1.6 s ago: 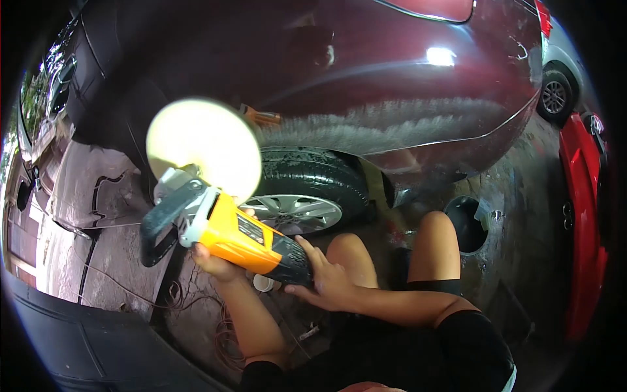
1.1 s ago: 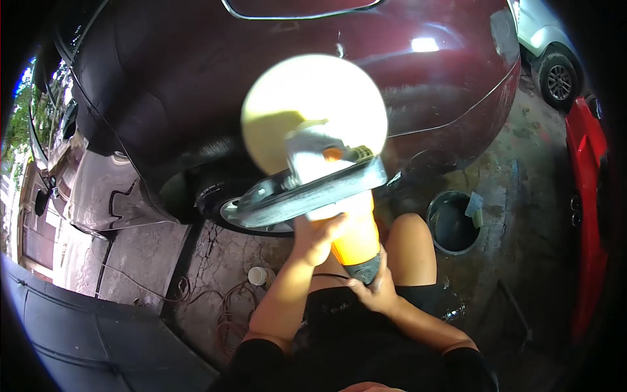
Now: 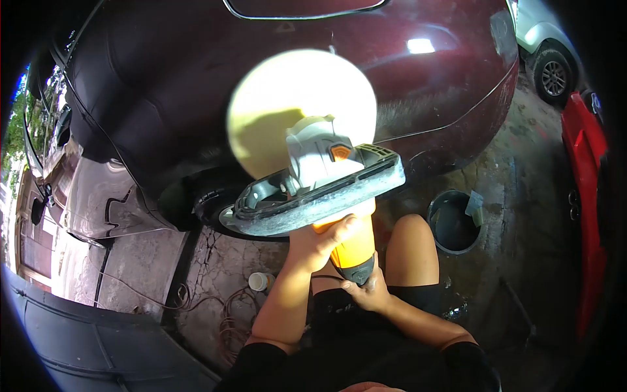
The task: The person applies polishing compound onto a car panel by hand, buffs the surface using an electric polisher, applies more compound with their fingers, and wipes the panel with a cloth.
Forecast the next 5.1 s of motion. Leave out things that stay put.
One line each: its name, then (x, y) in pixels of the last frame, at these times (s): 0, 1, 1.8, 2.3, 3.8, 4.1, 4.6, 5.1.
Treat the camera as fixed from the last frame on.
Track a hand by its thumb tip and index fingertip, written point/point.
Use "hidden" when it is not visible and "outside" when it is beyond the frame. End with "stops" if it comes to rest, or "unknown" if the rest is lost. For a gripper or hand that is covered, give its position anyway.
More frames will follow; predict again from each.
orange electric polisher with wool pad: (317, 165) (150, 246) (214, 362) (254, 364) hidden hidden hidden hidden
left hand: (353, 218)/(352, 196) (189, 243)/(204, 215) (249, 351)/(238, 351) (284, 359)/(284, 368) (283, 307)/(276, 311) (276, 239)/(270, 233) (341, 238)/(339, 236) (346, 242)/(343, 240)
right hand: (339, 285)/(363, 239) (261, 289)/(276, 257) (341, 333)/(336, 325) (378, 339)/(372, 334) (376, 330)/(373, 329) (340, 317)/(337, 311) (270, 288)/(281, 292) (358, 288)/(367, 263)

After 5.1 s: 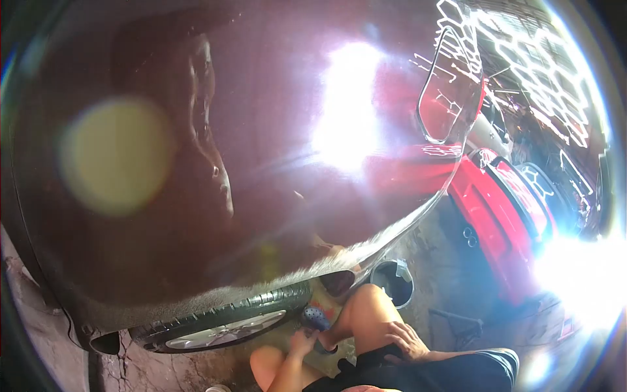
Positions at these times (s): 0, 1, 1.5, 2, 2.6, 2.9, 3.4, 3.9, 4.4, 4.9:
left hand: (319, 332)/(309, 331) (317, 330)/(310, 328) (482, 375)/(505, 323) (525, 376)/(552, 351) (471, 328)/(479, 322) (373, 370)/(365, 362) (376, 367)/(368, 363) (323, 353)/(297, 343) (319, 354)/(292, 349) (361, 384)/(341, 377)
right hand: (386, 357)/(387, 336) (380, 354)/(396, 313) (385, 357)/(395, 312) (406, 354)/(410, 313) (419, 311)/(427, 281) (448, 193)/(467, 166) (445, 252)/(437, 233) (409, 330)/(396, 326) (414, 327)/(398, 330) (394, 338)/(398, 308)

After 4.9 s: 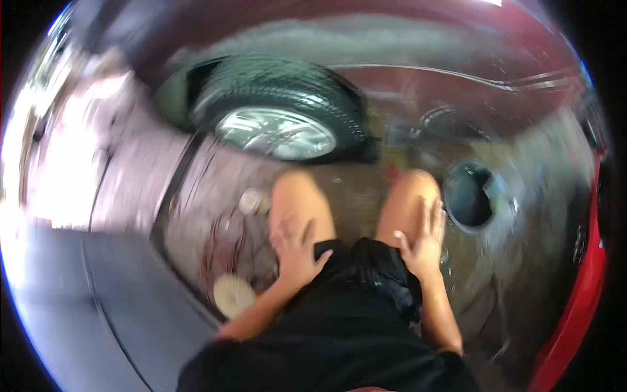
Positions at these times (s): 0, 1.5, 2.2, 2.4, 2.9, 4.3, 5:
small white cup of polishing compound: (254, 202) (255, 202) (248, 191) (244, 180) (300, 207) (363, 243) (355, 199)
left hand: (327, 252)/(311, 220) (260, 201)/(241, 193) (258, 186)/(238, 182) (250, 183)/(229, 178) (315, 226)/(289, 190) (350, 258)/(380, 227) (366, 209)/(356, 190)
right hand: (398, 232)/(429, 200) (374, 218)/(405, 188) (359, 208)/(387, 181) (340, 201)/(357, 175) (313, 238)/(323, 203) (352, 270)/(351, 252) (400, 250)/(414, 229)

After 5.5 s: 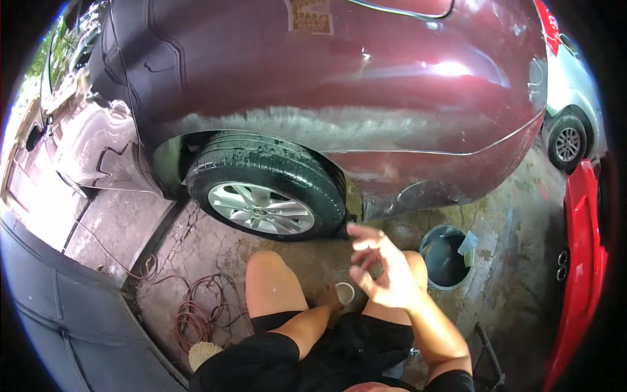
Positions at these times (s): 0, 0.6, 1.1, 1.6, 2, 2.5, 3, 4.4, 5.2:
dark gray cloth: hidden (360, 355) (360, 355) (360, 355) (360, 355) (359, 354) (358, 354) (288, 377) (277, 346)
left hand: (345, 305)/(334, 283) (361, 268)/(364, 269) (360, 269)/(360, 274) (350, 312)/(346, 301) (325, 331)/(319, 327) (336, 336)/(347, 327) (340, 341)/(339, 339) (287, 341)/(301, 325) (259, 335)/(252, 326)
right hand: (354, 273)/(356, 248) (304, 134)/(295, 108) (377, 142)/(381, 80) (346, 214)/(348, 200) (342, 304)/(345, 297) (340, 309)/(344, 305) (310, 229)/(312, 203) (319, 258)/(332, 230) (251, 153)/(256, 134)

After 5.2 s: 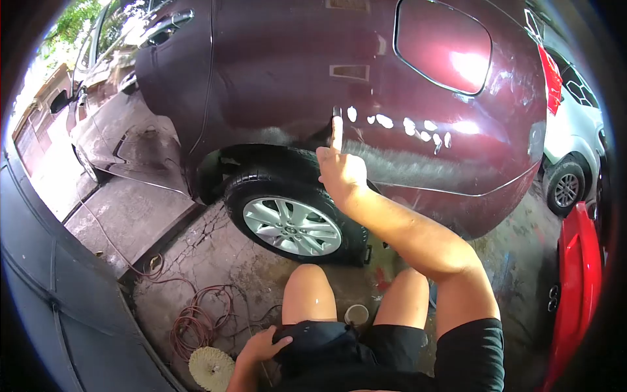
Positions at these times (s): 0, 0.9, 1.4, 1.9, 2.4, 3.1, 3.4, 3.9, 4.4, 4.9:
dark gray cloth: (313, 345) (308, 345) (332, 333) (348, 320) (394, 310) (402, 335) (405, 336) (456, 330) (492, 359) (469, 353)
left hand: (289, 338)/(278, 331) (289, 321)/(279, 308) (322, 324)/(311, 315) (342, 303)/(343, 291) (361, 301)/(355, 278) (429, 317)/(433, 304) (424, 336)/(435, 314) (427, 302)/(437, 298) (484, 316)/(484, 318) (474, 303)/(474, 298)
right hand: (324, 173)/(333, 158) (402, 192)/(411, 177) (449, 213)/(456, 189) (381, 274)/(382, 248) (404, 315)/(404, 302) (420, 313)/(417, 306) (407, 330)/(408, 327) (453, 347)/(476, 328) (490, 383)/(502, 369) (450, 379)/(458, 368)

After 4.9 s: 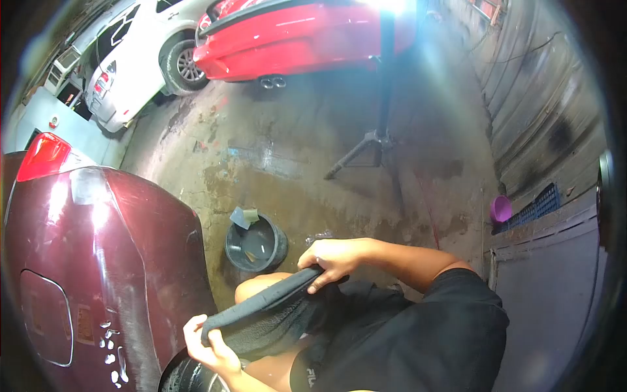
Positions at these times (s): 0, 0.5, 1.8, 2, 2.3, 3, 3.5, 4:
dark gray cloth: (265, 316) (340, 248) (258, 304) (253, 307) (270, 294) (284, 221) (303, 133) (286, 379)
left hand: (208, 326)/(206, 322) (340, 320)/(336, 309) (256, 286)/(255, 281) (283, 279)/(267, 280) (273, 302)/(252, 292) (262, 343)/(252, 340) (273, 385)/(262, 387) (300, 377)/(270, 372)
right hand: (316, 297)/(307, 278) (356, 202)/(348, 199) (263, 276)/(268, 274) (280, 273)/(289, 273) (276, 289)/(284, 283) (65, 162)/(30, 112) (215, 106)/(216, 101) (260, 374)/(242, 376)

